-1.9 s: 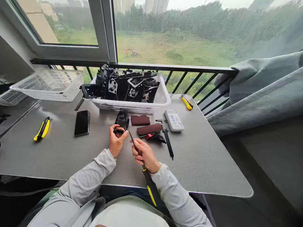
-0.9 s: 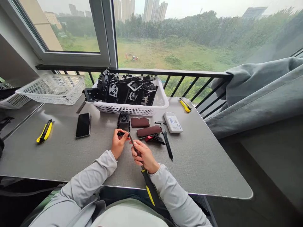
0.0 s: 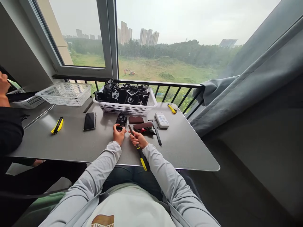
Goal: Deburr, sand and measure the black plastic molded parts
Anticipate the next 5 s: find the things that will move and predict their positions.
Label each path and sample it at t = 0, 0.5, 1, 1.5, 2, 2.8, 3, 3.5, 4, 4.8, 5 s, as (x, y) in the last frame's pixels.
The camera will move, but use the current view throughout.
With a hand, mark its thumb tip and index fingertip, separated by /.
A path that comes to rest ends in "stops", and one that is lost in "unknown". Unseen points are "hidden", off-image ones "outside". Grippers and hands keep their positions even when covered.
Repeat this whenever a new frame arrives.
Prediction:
metal file with black and yellow handle: (139, 148) (137, 147) (137, 151) (136, 153) (136, 152) (135, 154) (136, 154) (139, 150) stops
left hand: (125, 126)/(119, 125) (117, 123)/(116, 128) (118, 123)/(120, 129) (121, 124)/(122, 130) (123, 125)/(123, 130) (121, 129)/(119, 131) (120, 128)/(119, 132) (120, 126)/(119, 131) (124, 128)/(117, 131) stops
right hand: (131, 130)/(129, 132) (130, 130)/(128, 133) (126, 133)/(126, 135) (125, 135)/(125, 136) (126, 133)/(125, 136) (123, 137)/(125, 138) (122, 138)/(124, 139) (122, 137)/(124, 139) (128, 134)/(127, 136) stops

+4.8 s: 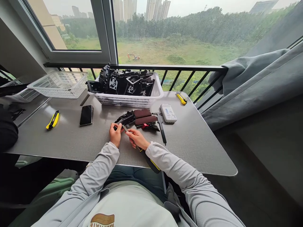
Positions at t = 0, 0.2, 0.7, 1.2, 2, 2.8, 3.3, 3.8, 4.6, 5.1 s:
black plastic molded part: (125, 119) (125, 119) (120, 119) (122, 120) (120, 121) (115, 123) (117, 123) (118, 121) stops
left hand: (122, 122)/(117, 128) (122, 123)/(117, 126) (115, 122)/(110, 124) (121, 127)/(113, 124) (118, 125)/(108, 122) (116, 121)/(105, 119) (122, 126)/(107, 118) (124, 126)/(112, 115) (121, 125)/(112, 118) (120, 124)/(117, 123)
right hand: (125, 132)/(125, 133) (125, 132)/(125, 133) (129, 128)/(128, 129) (125, 132)/(125, 134) (132, 127)/(129, 129) (129, 129)/(126, 131) (128, 130)/(125, 133) (127, 132)/(124, 134) stops

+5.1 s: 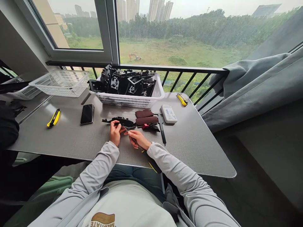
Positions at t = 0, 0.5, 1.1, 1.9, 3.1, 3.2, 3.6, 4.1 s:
right hand: (127, 132)/(124, 135) (128, 133)/(124, 135) (130, 130)/(126, 132) (130, 130)/(127, 132) (129, 131)/(124, 135) (129, 131)/(124, 134) (133, 127)/(128, 130) (133, 126)/(128, 128)

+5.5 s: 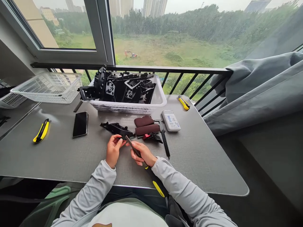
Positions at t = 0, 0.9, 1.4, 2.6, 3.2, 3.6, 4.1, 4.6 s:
black plastic molded part: (117, 130) (117, 131) (114, 131) (115, 130) (112, 130) (110, 129) (112, 130) (117, 130)
metal file with black and yellow handle: (145, 166) (144, 168) (144, 169) (144, 168) (145, 169) (145, 169) (144, 173) (144, 172)
left hand: (123, 139)/(121, 137) (123, 139)/(119, 138) (116, 136)/(110, 138) (120, 137)/(113, 138) (115, 136)/(107, 137) (114, 135)/(106, 133) (119, 138)/(110, 135) (119, 138)/(114, 135)
right hand: (131, 142)/(124, 145) (129, 145)/(123, 148) (130, 145)/(125, 148) (129, 145)/(124, 148) (130, 146)/(124, 149) (131, 145)/(125, 149) (129, 150)/(121, 153) (129, 149)/(122, 153)

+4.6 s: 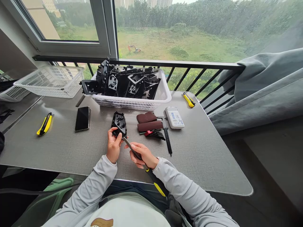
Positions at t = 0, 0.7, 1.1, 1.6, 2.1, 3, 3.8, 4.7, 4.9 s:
black plastic molded part: (119, 125) (119, 124) (124, 124) (124, 125) (121, 124) (135, 126) (128, 133) (118, 126) (118, 126)
metal file with black and yellow handle: (146, 167) (147, 165) (147, 166) (147, 166) (147, 166) (145, 159) (144, 162) (143, 170) (143, 170)
left hand: (121, 133)/(116, 130) (124, 135)/(115, 129) (122, 135)/(120, 137) (122, 134)/(120, 136) (123, 134)/(114, 131) (129, 140)/(119, 127) (128, 137)/(125, 132) (121, 133)/(118, 131) (121, 133)/(118, 131)
right hand: (131, 144)/(124, 148) (135, 141)/(126, 144) (133, 142)/(125, 145) (133, 142)/(125, 146) (134, 141)/(126, 144) (141, 133)/(139, 133) (138, 134)/(135, 135) (128, 147)/(129, 148) (128, 148)/(129, 149)

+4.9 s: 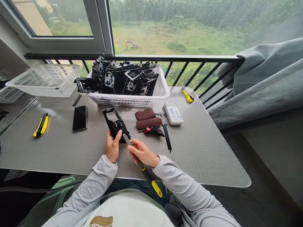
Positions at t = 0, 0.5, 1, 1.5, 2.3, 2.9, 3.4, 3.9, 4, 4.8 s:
black plastic molded part: (116, 125) (117, 126) (118, 128) (123, 130) (123, 128) (122, 129) (124, 129) (116, 129) (115, 129) (118, 129)
metal file with black and yellow handle: (143, 167) (144, 166) (147, 163) (147, 162) (147, 161) (146, 162) (147, 162) (147, 163) (147, 163) (149, 165)
left hand: (120, 131)/(116, 130) (119, 130)/(117, 129) (118, 129)/(117, 129) (121, 131)/(121, 128) (125, 135)/(122, 128) (127, 133)/(121, 130) (126, 135)/(122, 129) (117, 135)/(114, 128) (116, 134)/(113, 128) (120, 136)/(117, 130)
right hand: (127, 146)/(128, 147) (127, 143)/(128, 147) (132, 139)/(131, 143) (132, 137)/(133, 138) (133, 136)/(134, 135) (131, 138)/(133, 136) (132, 137)/(133, 137) (138, 132)/(134, 139) (138, 132)/(134, 140) (133, 138)/(131, 147)

